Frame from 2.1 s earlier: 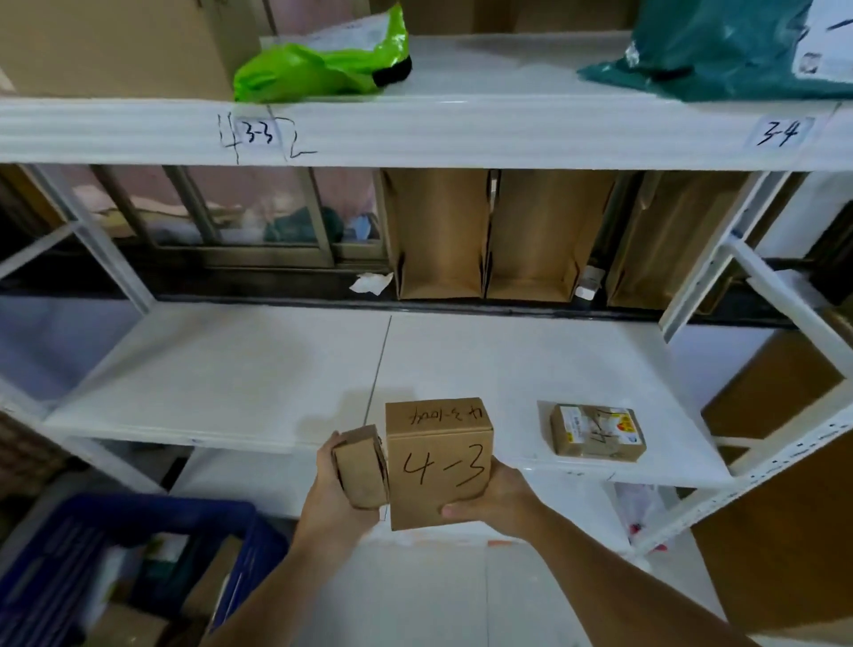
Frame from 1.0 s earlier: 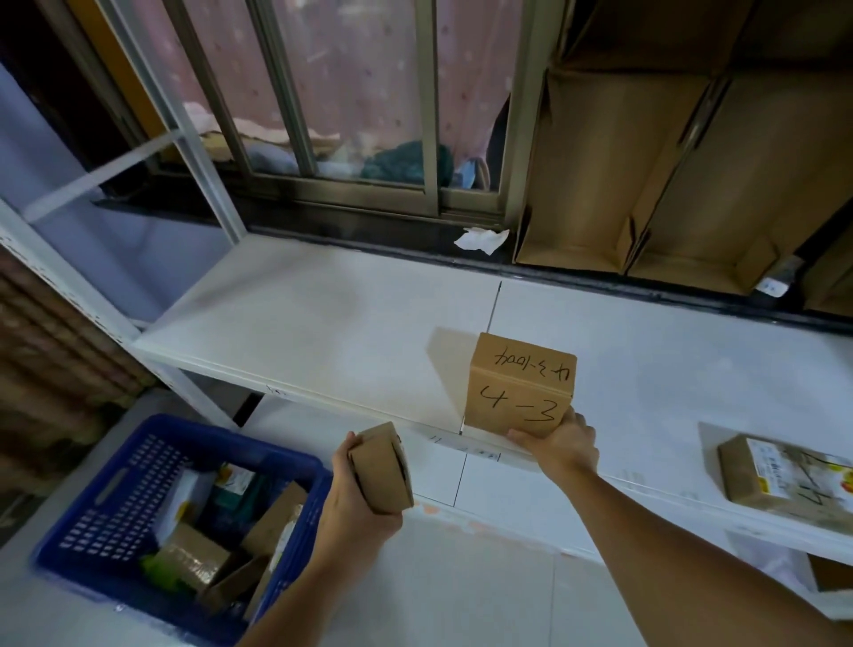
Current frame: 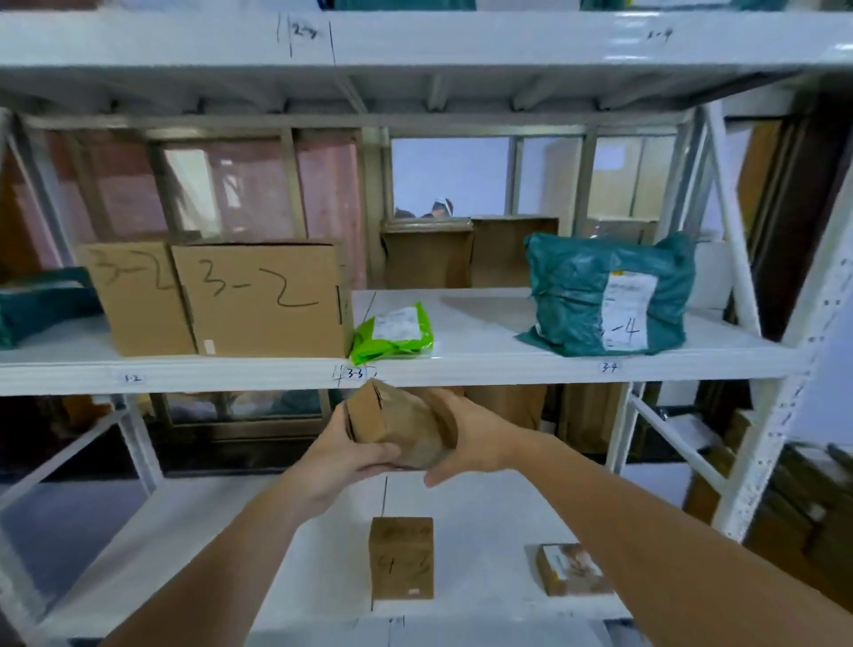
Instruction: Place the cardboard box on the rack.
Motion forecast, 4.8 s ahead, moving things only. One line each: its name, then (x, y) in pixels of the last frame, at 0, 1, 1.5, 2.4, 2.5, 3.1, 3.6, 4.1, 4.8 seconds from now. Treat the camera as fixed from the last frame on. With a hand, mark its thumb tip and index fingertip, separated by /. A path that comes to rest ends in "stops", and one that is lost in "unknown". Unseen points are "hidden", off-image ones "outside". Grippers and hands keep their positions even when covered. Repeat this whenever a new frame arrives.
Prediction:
slim cardboard box with white label marked 3-4: (400, 424) (504, 304) (562, 307) (785, 298) (762, 299) (732, 298) (730, 299) (730, 299) hidden
left hand: (405, 455)/(381, 404) (458, 255)/(468, 290) (541, 331)/(524, 321) (629, 359)/(622, 365) (610, 365)/(605, 373) (540, 384)/(534, 390) (552, 412)/(548, 421) (499, 542)/(468, 543) outside
right hand: (424, 483)/(428, 390) (531, 283)/(542, 288) (569, 255)/(572, 243) (768, 334)/(777, 320) (749, 335)/(758, 319) (729, 332)/(726, 321) (753, 347)/(787, 333) (583, 547)/(594, 519) outside

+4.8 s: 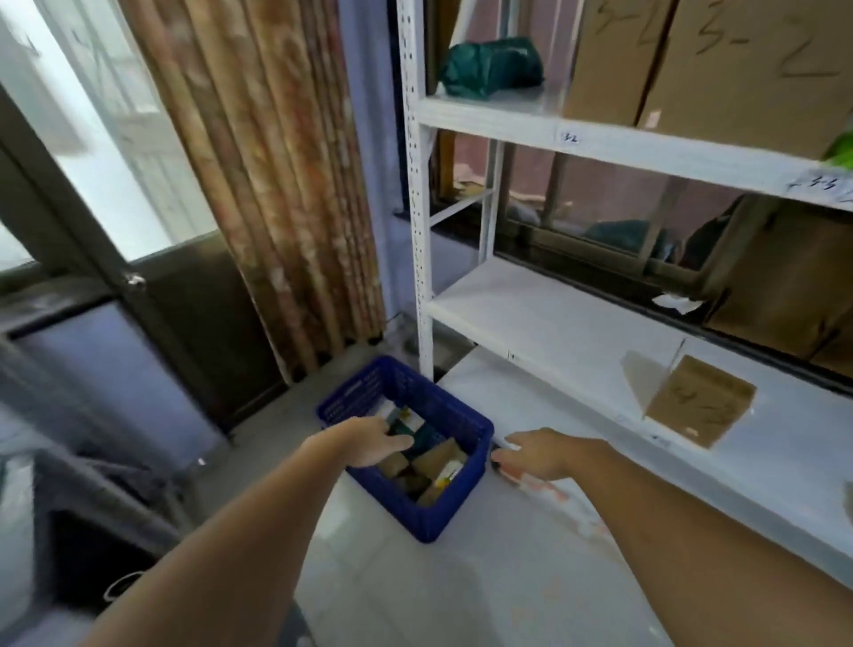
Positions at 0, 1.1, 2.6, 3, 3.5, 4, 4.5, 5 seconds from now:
wide cardboard box marked 4-3: (393, 464) (393, 464) (380, 461) (378, 435) (356, 349) (363, 250) (421, 209) (543, 243)
left hand: (414, 436)/(387, 427) (361, 393)/(350, 406) (387, 450)/(364, 456) (389, 420)/(368, 429) (360, 332)/(333, 344) (354, 231)/(331, 249) (414, 186)/(387, 185) (511, 230)/(520, 248)
right hand: (489, 452)/(508, 440) (404, 391)/(415, 391) (387, 462)/(397, 458) (383, 434)/(393, 431) (360, 343)/(370, 337) (359, 232)/(384, 231) (408, 217)/(449, 197) (565, 238)/(556, 250)

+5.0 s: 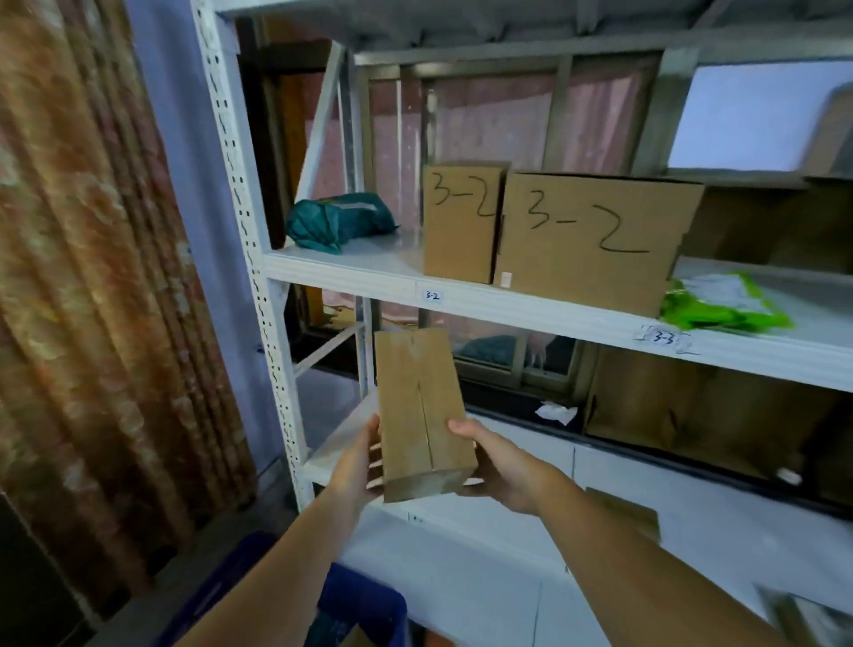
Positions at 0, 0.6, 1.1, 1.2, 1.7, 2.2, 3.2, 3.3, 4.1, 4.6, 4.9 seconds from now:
wide cardboard box marked 4-3: (422, 414) (546, 422) (632, 423) (670, 419) (838, 575) outside (649, 576) (648, 573) (689, 566) (689, 566) hidden
left hand: (382, 415)/(398, 431) (544, 437)/(529, 439) (646, 454)/(563, 405) (696, 478)/(622, 433) outside/(829, 566) outside (703, 618)/(654, 582) (702, 618)/(650, 583) outside outside outside
right hand: (447, 422)/(439, 429) (651, 426)/(631, 409) (820, 503)/(805, 457) outside/(842, 485) outside outside (751, 623)/(753, 604) (745, 616)/(751, 601) outside outside outside

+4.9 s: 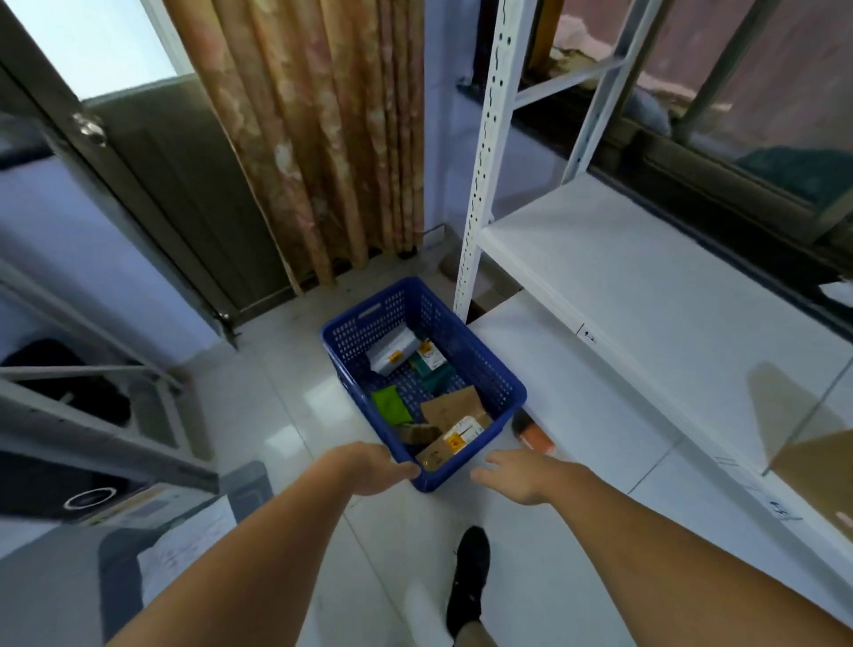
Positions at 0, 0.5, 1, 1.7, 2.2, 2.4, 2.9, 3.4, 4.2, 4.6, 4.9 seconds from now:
long cardboard box marked 3-3: (453, 439) (453, 439) (453, 439) (459, 441) (443, 367) (426, 300) (399, 56) outside hidden hidden hidden
left hand: (419, 463)/(389, 450) (431, 391)/(407, 397) (441, 420)/(427, 424) (447, 444)/(428, 447) (432, 388)/(404, 372) (394, 339)/(376, 291) (333, 126)/(312, 47) outside unknown
right hand: (470, 467)/(485, 455) (465, 394)/(475, 398) (457, 406)/(466, 404) (468, 425)/(480, 412) (466, 353)/(468, 343) (456, 298)/(464, 275) (465, 87)/outside outside unknown

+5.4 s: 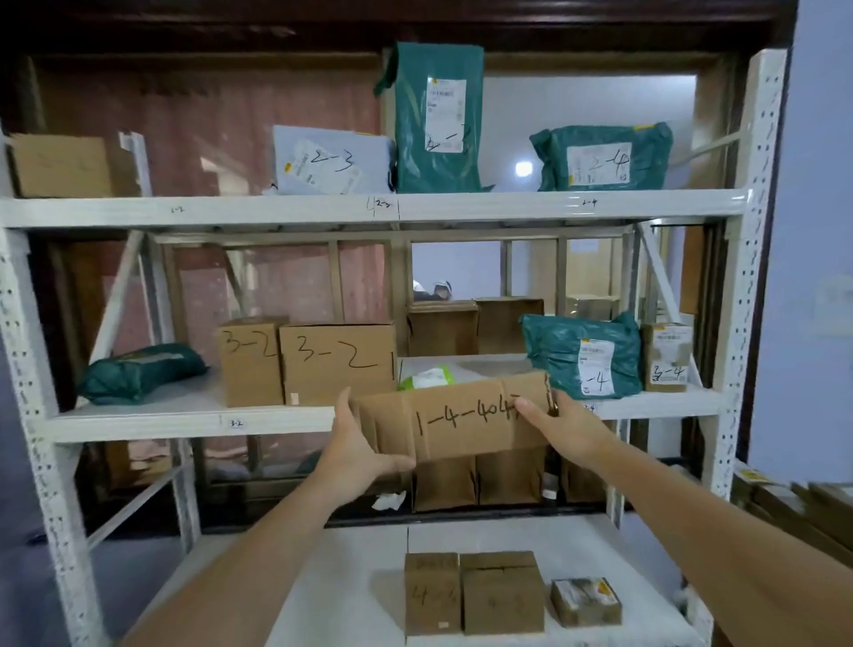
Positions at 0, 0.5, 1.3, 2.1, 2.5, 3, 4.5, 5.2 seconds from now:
long cardboard box marked 3-3: (450, 419) (402, 410) (389, 403) (384, 408) (356, 403) (447, 435) (487, 332) (475, 331)
left hand: (416, 460)/(347, 386) (344, 421)/(328, 424) (313, 427)/(318, 442) (235, 375)/(297, 394) (396, 450)/(357, 416) (461, 494)/(423, 443) (484, 363)/(461, 340) (474, 368)/(451, 352)
right hand: (517, 396)/(526, 395) (470, 339)/(482, 329) (448, 321)/(474, 321) (459, 387)/(473, 384) (402, 455)/(429, 461) (453, 520)/(470, 457) (489, 375)/(503, 346) (490, 374)/(505, 355)

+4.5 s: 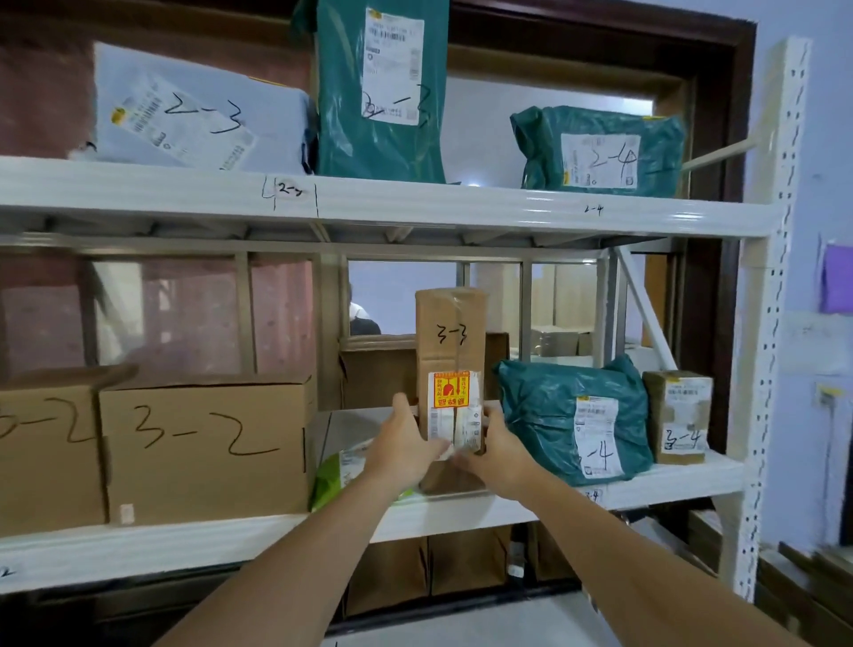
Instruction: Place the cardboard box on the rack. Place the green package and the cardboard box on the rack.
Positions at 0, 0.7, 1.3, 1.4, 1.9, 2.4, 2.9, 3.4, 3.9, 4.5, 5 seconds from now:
long cardboard box marked 3-3: (450, 390) (433, 388) (433, 388) (433, 388) (433, 388) hidden hidden hidden hidden hidden hidden
left hand: (447, 439)/(412, 401) (433, 449)/(399, 421) (378, 593)/(335, 559) outside/(296, 619) unknown
right hand: (455, 458)/(474, 409) (458, 457)/(476, 421) (480, 591)/(500, 531) (444, 642)/(473, 563) outside unknown

